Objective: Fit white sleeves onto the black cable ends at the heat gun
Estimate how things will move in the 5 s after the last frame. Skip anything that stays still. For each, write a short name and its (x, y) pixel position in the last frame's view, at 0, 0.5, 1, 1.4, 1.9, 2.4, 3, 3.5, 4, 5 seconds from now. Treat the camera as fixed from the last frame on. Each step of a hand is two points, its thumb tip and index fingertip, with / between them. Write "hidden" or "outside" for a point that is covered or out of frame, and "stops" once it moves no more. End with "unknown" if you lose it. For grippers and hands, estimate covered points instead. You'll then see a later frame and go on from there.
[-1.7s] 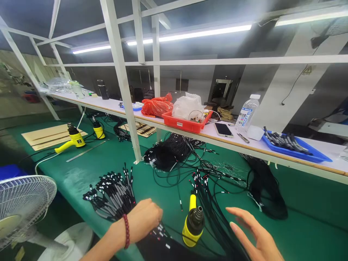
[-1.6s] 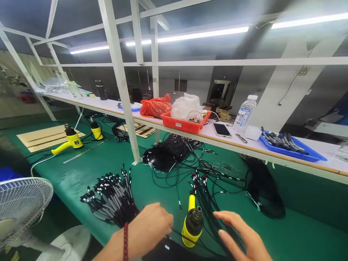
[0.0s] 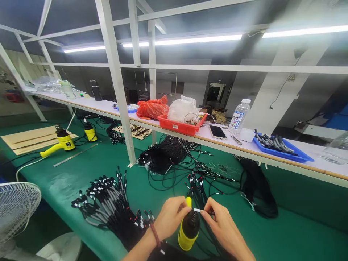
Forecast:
left hand: (189, 207)/(187, 214) (188, 202)/(186, 218) (189, 205)/(187, 211) (188, 208)/(188, 209) (188, 207)/(188, 210) (189, 206)/(187, 209) (187, 200)/(182, 217) (163, 215)/(168, 211) unknown
right hand: (203, 208)/(207, 218) (205, 210)/(203, 218) (207, 210)/(204, 217) (207, 212)/(206, 216) (206, 211)/(208, 218) (206, 211)/(207, 220) (204, 209)/(206, 225) (225, 206)/(229, 199) (225, 217)/(222, 210) (205, 228)/(211, 240)

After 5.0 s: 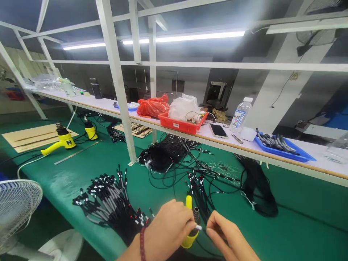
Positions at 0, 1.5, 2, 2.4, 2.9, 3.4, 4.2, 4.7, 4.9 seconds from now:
black cable with white sleeve: (198, 228) (198, 209) (198, 209) (198, 210) (198, 210) (197, 210) hidden hidden hidden
black cable with white sleeve: hidden hidden hidden hidden hidden hidden hidden (162, 255) (162, 247)
left hand: (193, 223)/(191, 229) (189, 204)/(187, 212) (190, 206)/(188, 210) (188, 202)/(186, 215) (188, 203)/(186, 216) (187, 201)/(185, 216) (179, 205)/(181, 202) (166, 258)/(166, 257) (160, 247)/(163, 247)
right hand: (206, 227)/(212, 239) (205, 208)/(205, 218) (206, 210)/(204, 215) (207, 211)/(206, 218) (207, 210)/(207, 219) (205, 208)/(206, 220) (219, 199)/(220, 195) (222, 218)/(222, 210) (226, 219)/(224, 211)

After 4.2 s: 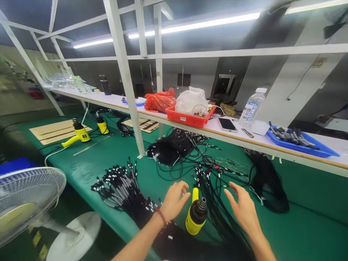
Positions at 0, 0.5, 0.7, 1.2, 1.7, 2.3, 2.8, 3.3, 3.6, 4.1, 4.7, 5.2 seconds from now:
black cable with white sleeve: hidden (170, 238) (170, 232) (208, 227) (210, 209) (206, 200) (205, 198) (205, 198) (206, 199) (205, 200) stops
left hand: (186, 195)/(188, 193) (174, 241)/(173, 241) (168, 232)/(171, 232) (206, 227)/(205, 231) (200, 207)/(197, 213) (197, 196)/(194, 202) (196, 198)/(195, 200) (196, 195)/(194, 202) (197, 196)/(195, 203) (195, 192)/(194, 205) (195, 192)/(193, 205) (195, 192)/(192, 207)
right hand: (226, 191)/(227, 188) (229, 209)/(228, 202) (232, 210)/(231, 203) (214, 234)/(210, 228) (214, 208)/(221, 221) (211, 199)/(216, 209) (212, 199)/(214, 208) (213, 200)/(212, 206) (214, 201)/(213, 207) (214, 203)/(213, 207) (214, 200)/(214, 210) (212, 202)/(213, 210)

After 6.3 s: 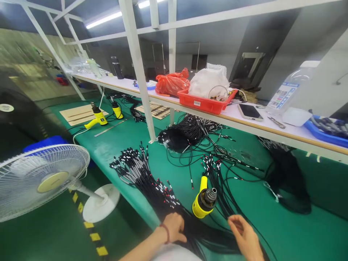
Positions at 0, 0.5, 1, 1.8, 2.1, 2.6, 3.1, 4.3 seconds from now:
black cable with white sleeve: hidden (182, 229) (192, 230) (208, 199) (210, 195) (213, 190) stops
left hand: (185, 241)/(183, 234) (178, 230)/(181, 231) (188, 228)/(183, 234) (198, 195)/(190, 199) (200, 185)/(194, 198) (204, 184)/(200, 192) (205, 184)/(202, 189) (203, 184)/(204, 186)
right hand: (229, 219)/(229, 222) (218, 235)/(218, 239) (212, 250)/(208, 233) (213, 199)/(215, 211) (216, 195)/(219, 208) (219, 191)/(221, 202) (221, 190)/(222, 200) (223, 193)/(219, 196)

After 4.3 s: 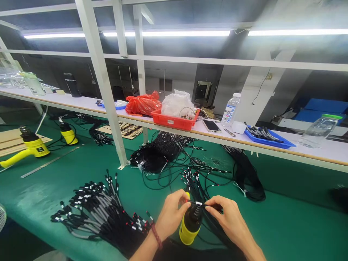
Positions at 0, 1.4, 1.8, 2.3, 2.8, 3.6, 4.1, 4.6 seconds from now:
left hand: (189, 202)/(190, 204) (190, 197)/(189, 211) (190, 203)/(191, 205) (191, 202)/(192, 204) (190, 198)/(188, 212) (190, 197)/(188, 210) (171, 194)/(174, 191) (165, 242)/(164, 240)
right hand: (208, 205)/(205, 210) (208, 204)/(207, 213) (208, 204)/(208, 211) (209, 204)/(209, 212) (208, 204)/(207, 215) (207, 201)/(209, 215) (222, 193)/(222, 184) (220, 218)/(218, 208)

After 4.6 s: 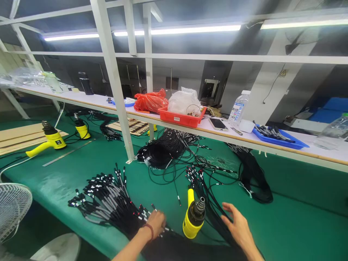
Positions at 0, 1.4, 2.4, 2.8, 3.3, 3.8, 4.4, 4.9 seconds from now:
black cable with white sleeve: (165, 229) (197, 235) (198, 199) stops
left hand: (169, 233)/(167, 230) (198, 238)/(197, 241) (189, 195)/(188, 202) (189, 195)/(189, 199) (189, 192)/(187, 203) stops

